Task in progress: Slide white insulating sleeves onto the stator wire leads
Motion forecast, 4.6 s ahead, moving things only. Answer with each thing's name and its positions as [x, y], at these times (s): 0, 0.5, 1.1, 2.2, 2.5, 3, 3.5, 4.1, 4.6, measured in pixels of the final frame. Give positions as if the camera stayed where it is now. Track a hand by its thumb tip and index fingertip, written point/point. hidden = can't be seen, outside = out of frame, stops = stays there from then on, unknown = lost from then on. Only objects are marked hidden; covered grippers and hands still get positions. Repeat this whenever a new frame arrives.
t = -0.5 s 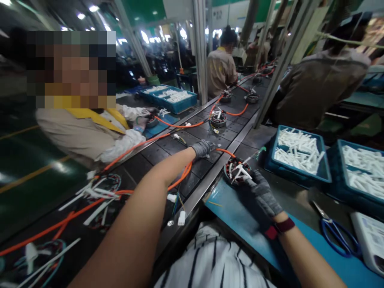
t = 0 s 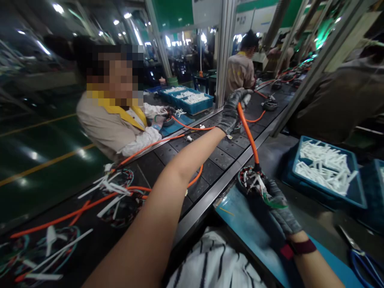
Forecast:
motor stator with orange cable: [251, 180] [253, 180] [252, 178] [250, 183] [250, 183] [247, 194] [243, 191] [243, 186] [243, 187]
right hand: [256, 184]/[256, 175] [268, 192]/[271, 182] [262, 183]/[258, 179] [254, 184]/[247, 183] [261, 179]/[256, 179] [271, 196]/[266, 197] [261, 205]/[266, 212] [309, 162]/[313, 162] unknown

